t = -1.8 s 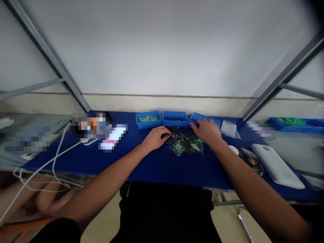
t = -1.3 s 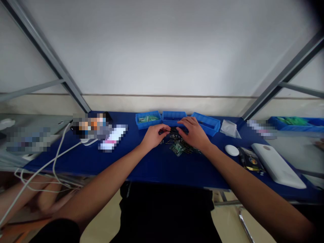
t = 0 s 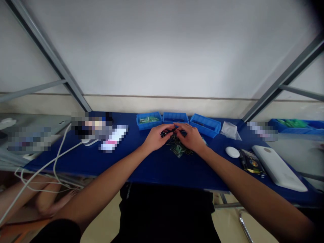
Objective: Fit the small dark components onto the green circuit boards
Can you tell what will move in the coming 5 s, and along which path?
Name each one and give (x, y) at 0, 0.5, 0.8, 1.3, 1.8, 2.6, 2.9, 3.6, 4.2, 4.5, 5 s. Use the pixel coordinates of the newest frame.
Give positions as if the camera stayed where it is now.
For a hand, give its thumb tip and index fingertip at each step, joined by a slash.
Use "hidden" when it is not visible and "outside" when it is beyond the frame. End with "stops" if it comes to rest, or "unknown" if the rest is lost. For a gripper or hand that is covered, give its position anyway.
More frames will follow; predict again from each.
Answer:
left hand: (172, 133)/(175, 127) (174, 133)/(177, 128) (172, 131)/(170, 128) (170, 132)/(165, 130) (173, 132)/(171, 130) (170, 132)/(172, 128) (169, 132)/(169, 131) (173, 133)/(170, 129) (172, 132)/(175, 128) (170, 131)/(166, 128) (172, 133)/(171, 131)
right hand: (178, 131)/(173, 124) (177, 131)/(176, 129) (174, 134)/(171, 131) (175, 133)/(171, 127) (174, 134)/(172, 131) (173, 134)/(170, 131) (174, 134)/(170, 133) (175, 135)/(168, 128) (174, 133)/(173, 131) (174, 132)/(173, 131) (176, 133)/(175, 133)

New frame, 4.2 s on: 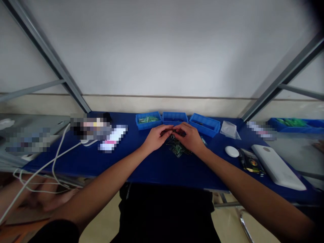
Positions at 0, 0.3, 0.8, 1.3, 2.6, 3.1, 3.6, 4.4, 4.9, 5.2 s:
left hand: (171, 132)/(174, 128) (170, 131)/(166, 128) (172, 133)/(170, 130) (171, 131)/(170, 124) (168, 132)/(166, 131) (170, 132)/(168, 131) (171, 132)/(169, 128) (171, 132)/(173, 129) (172, 132)/(171, 131) (171, 131)/(170, 125)

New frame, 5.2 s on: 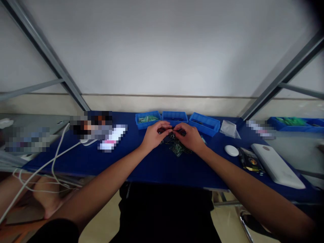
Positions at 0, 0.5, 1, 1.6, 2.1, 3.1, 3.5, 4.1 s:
left hand: (171, 130)/(169, 124) (170, 135)/(170, 127) (168, 135)/(171, 133) (172, 132)/(172, 129) (173, 131)/(171, 127) (170, 131)/(170, 129) (172, 132)/(171, 130) (172, 132)/(175, 127)
right hand: (176, 131)/(174, 131) (196, 119)/(197, 117) (182, 127)/(180, 121) (175, 133)/(172, 127) (176, 135)/(172, 126) (174, 133)/(171, 131) (176, 132)/(173, 132) (176, 130)/(175, 130)

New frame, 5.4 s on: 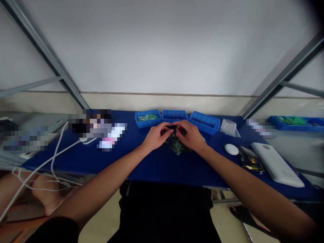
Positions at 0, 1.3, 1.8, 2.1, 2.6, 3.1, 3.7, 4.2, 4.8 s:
left hand: (173, 131)/(173, 126) (173, 132)/(171, 128) (168, 129)/(169, 124) (167, 133)/(168, 126) (164, 132)/(169, 125) (166, 130)/(168, 125) (169, 132)/(172, 129) (169, 129)/(171, 126) (173, 131)/(175, 131)
right hand: (178, 130)/(173, 127) (175, 133)/(174, 132) (181, 127)/(179, 126) (193, 119)/(190, 118) (183, 126)/(182, 127) (178, 133)/(176, 134) (172, 131)/(171, 127) (173, 131)/(171, 126) (174, 131)/(171, 130)

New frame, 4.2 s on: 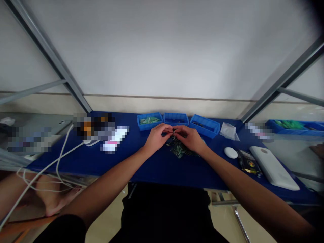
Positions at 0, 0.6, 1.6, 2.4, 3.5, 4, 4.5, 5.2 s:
right hand: (175, 134)/(173, 130) (176, 134)/(173, 133) (177, 134)/(174, 126) (176, 133)/(174, 131) (177, 134)/(173, 130) (175, 134)/(173, 133) (175, 134)/(175, 133) (184, 125)/(180, 124)

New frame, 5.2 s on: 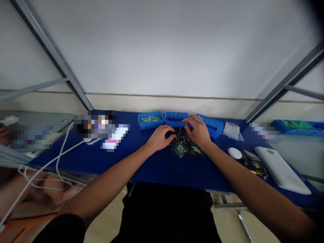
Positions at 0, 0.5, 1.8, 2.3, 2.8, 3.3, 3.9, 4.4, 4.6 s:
right hand: (186, 124)/(182, 123) (181, 127)/(182, 122) (176, 135)/(177, 134) (181, 132)/(177, 129) (177, 134)/(176, 133) stops

